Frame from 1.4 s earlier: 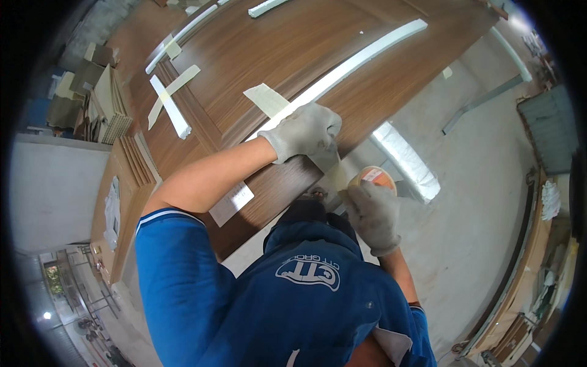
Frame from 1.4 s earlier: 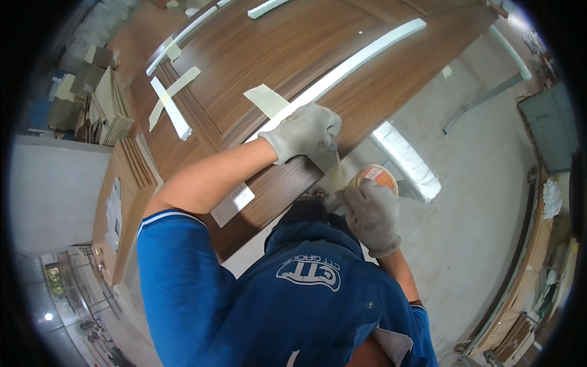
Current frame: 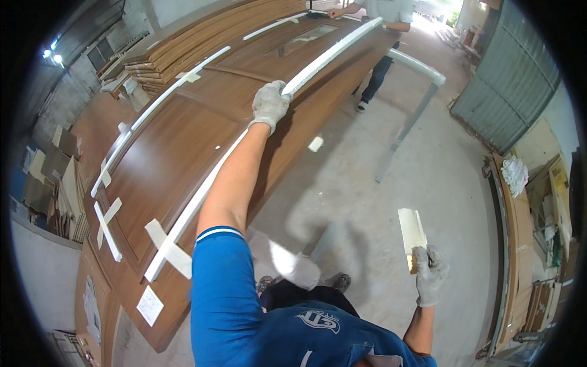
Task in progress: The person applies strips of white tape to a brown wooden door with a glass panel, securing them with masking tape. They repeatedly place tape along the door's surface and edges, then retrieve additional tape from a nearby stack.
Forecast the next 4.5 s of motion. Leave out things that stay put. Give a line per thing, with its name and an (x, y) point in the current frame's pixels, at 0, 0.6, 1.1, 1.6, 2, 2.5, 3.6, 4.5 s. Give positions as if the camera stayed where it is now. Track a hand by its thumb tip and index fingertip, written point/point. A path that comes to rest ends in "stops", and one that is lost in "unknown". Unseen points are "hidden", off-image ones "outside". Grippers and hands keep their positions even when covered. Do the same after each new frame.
masking tape roll: (415, 260) (458, 245) (433, 183) (384, 148) (393, 152) (388, 150) (349, 154) (342, 155)
long white foam strip: (326, 57) (329, 68) (319, 74) (317, 77) (311, 78) stops
left hand: (290, 95)/(284, 85) (306, 87)/(304, 82) (307, 96)/(295, 85) (321, 109)/(307, 98) (290, 104)/(286, 98) (320, 96)/(305, 91) (257, 100)/(249, 101) (319, 125)/(311, 120)
right hand: (418, 250)/(417, 253) (462, 232)/(459, 244) (431, 171)/(430, 176) (387, 136)/(386, 144) (393, 140)/(391, 147) (388, 138)/(384, 143) (347, 157)/(348, 133) (335, 143)/(334, 145)

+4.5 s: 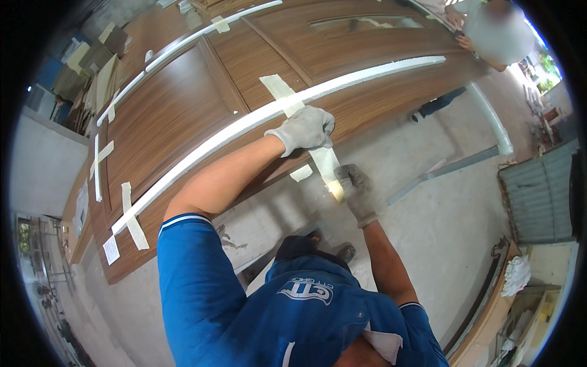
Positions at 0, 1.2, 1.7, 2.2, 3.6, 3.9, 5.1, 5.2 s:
masking tape roll: (337, 191) (427, 268) (457, 322) (440, 328) (506, 318) (509, 314) (490, 324) (492, 315)
left hand: (328, 144)/(321, 134) (421, 232)/(419, 227) (400, 242)/(394, 238) (473, 234)/(471, 234) (512, 270)/(511, 263) (511, 274)/(509, 268) (496, 286)/(496, 276) (494, 288)/(493, 277)
right hand: (337, 173)/(336, 173) (438, 271)/(437, 263) (460, 320)/(461, 319) (446, 324)/(445, 325) (507, 318)/(505, 323) (510, 313)/(507, 317) (492, 321)/(492, 320) (492, 313)/(493, 312)

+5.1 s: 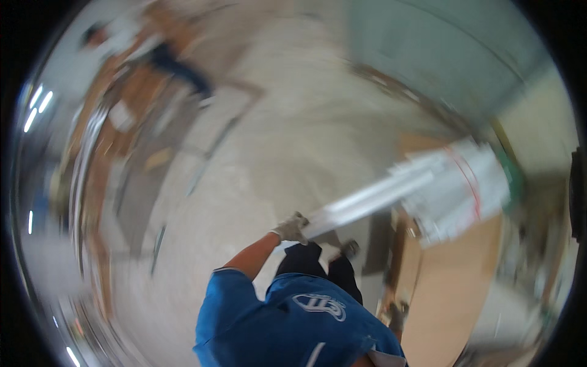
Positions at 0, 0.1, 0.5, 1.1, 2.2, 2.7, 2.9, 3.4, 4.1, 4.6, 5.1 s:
masking tape roll: (389, 307) (380, 292) (331, 215) (209, 173) (95, 172) (89, 164) (85, 162) (85, 160) (84, 161) (82, 163) (76, 167)
white foam strip: hidden (319, 193) (179, 220) (105, 229) (70, 170) (87, 151) (85, 151) (75, 166) (70, 207) (76, 194) (76, 193)
long white foam strip: (367, 198) (342, 193) (197, 208) (103, 213) (78, 160) (99, 149) stops
white foam strip: (369, 207) (347, 199) (211, 208) (112, 211) (83, 160) (101, 153) (102, 160) stops
left hand: (303, 243)/(308, 224) (279, 249)/(279, 230) (195, 279)/(187, 268) (137, 254)/(129, 255) (77, 199)/(73, 192) (83, 178)/(81, 172) (81, 165)/(81, 163) (78, 165)/(76, 160) (79, 194)/(80, 194) (75, 188)/(73, 191) (81, 179)/(80, 176)
right hand: (390, 301)/(400, 299) (392, 285)/(402, 280) (322, 207)/(331, 193) (202, 174)/(204, 161) (95, 178)/(96, 171) (89, 168)/(89, 163) (85, 167)/(86, 161) (83, 165)/(86, 155) (83, 165)/(85, 155) (79, 166)/(85, 157) (75, 172)/(77, 163)

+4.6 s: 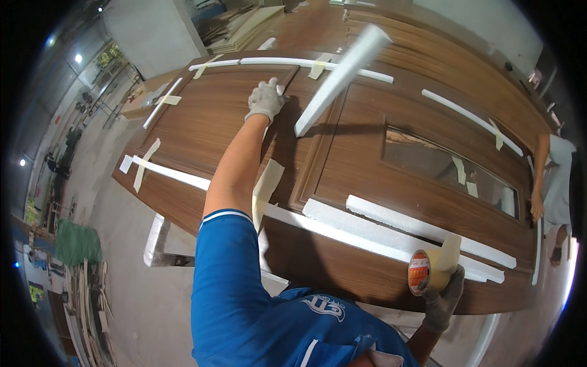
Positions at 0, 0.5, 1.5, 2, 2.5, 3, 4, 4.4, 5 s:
masking tape roll: (429, 272) (424, 253) (421, 201) (356, 172) (374, 163) (370, 157) (360, 154) (381, 154) (380, 154)
white foam strip: (273, 103) (283, 121) (273, 117) (270, 122) stops
short white foam piece: (338, 81) (367, 164) (307, 129) stops
left hand: (290, 94)/(278, 84) (340, 152)/(343, 132) (282, 124)/(279, 115) (331, 129)/(328, 135) (252, 110)/(248, 117) (249, 126)/(237, 113) (327, 163)/(333, 156) (330, 165)/(336, 153) (340, 161)/(339, 155)
right hand: (426, 289)/(441, 264) (409, 270)/(433, 245) (418, 227)/(422, 189) (357, 188)/(352, 137) (371, 164)/(374, 126) (358, 157)/(358, 125) (351, 153)/(357, 151) (359, 161)/(366, 147) (357, 148)/(362, 151)

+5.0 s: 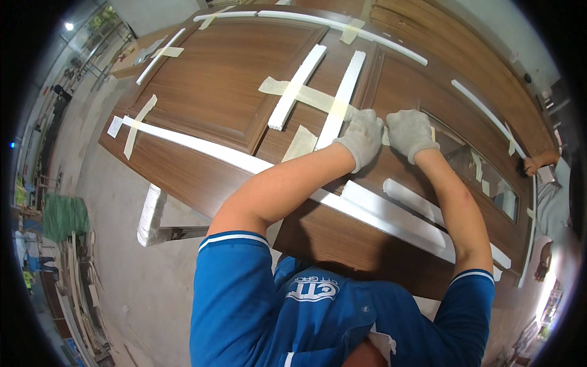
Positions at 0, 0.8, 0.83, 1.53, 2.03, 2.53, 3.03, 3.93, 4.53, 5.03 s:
masking tape roll: (415, 138) (502, 255) (502, 262) (487, 336) (486, 332) (484, 331) (487, 320) (478, 325) (490, 318) (498, 305)
long white foam strip: (440, 217) (440, 217) (440, 217) (484, 240) (486, 249) (478, 201) (473, 199) stops
white foam strip: (417, 227) (417, 227) (417, 227) (478, 243) (485, 256) (464, 224) (472, 222) (493, 226) (483, 232) (480, 200)
left hand: (370, 137)/(369, 129) (306, 88)/(299, 67) (324, 88)/(317, 62) (455, 244)/(469, 231) (481, 259)/(493, 256) (465, 200)/(479, 194) (470, 229)/(483, 224) (489, 228)/(499, 230) (483, 239)/(492, 238) (488, 232)/(489, 235)
right hand: (393, 126)/(396, 130) (521, 243)/(521, 238) (522, 255)/(524, 248) (498, 341)/(500, 337) (496, 336)/(497, 332) (494, 334)/(494, 330) (496, 323)/(497, 320) (487, 328)/(487, 327) (499, 320)/(500, 318) (506, 307)/(507, 304)

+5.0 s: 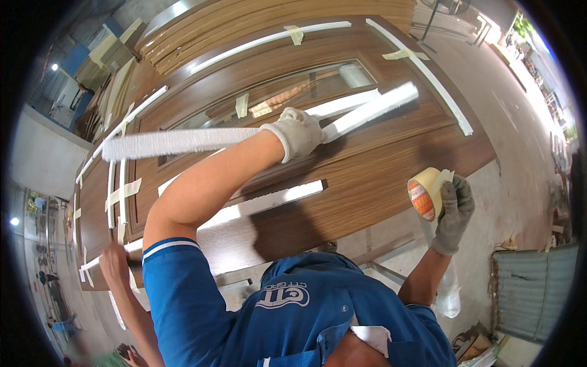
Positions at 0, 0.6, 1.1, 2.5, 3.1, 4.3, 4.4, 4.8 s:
masking tape roll: (427, 194) (433, 196) (434, 203) (419, 233) (420, 233) (401, 232) (410, 231) (417, 228)
white foam strip: (229, 139) (213, 155) (250, 143) stops
short white foam piece: (371, 110) (328, 144) (377, 183) (399, 146) stops
left hand: (300, 142)/(324, 137) (333, 137)/(331, 106) (392, 163)/(383, 134) (426, 188)/(418, 183) (417, 179)/(409, 174) (410, 192)/(406, 181) stops
right hand: (446, 185)/(446, 178) (453, 186)/(452, 180) (453, 194)/(455, 188) (416, 254)/(437, 203) (418, 255)/(441, 210) (410, 222)/(412, 212) (412, 225)/(417, 214) (412, 226)/(413, 217)

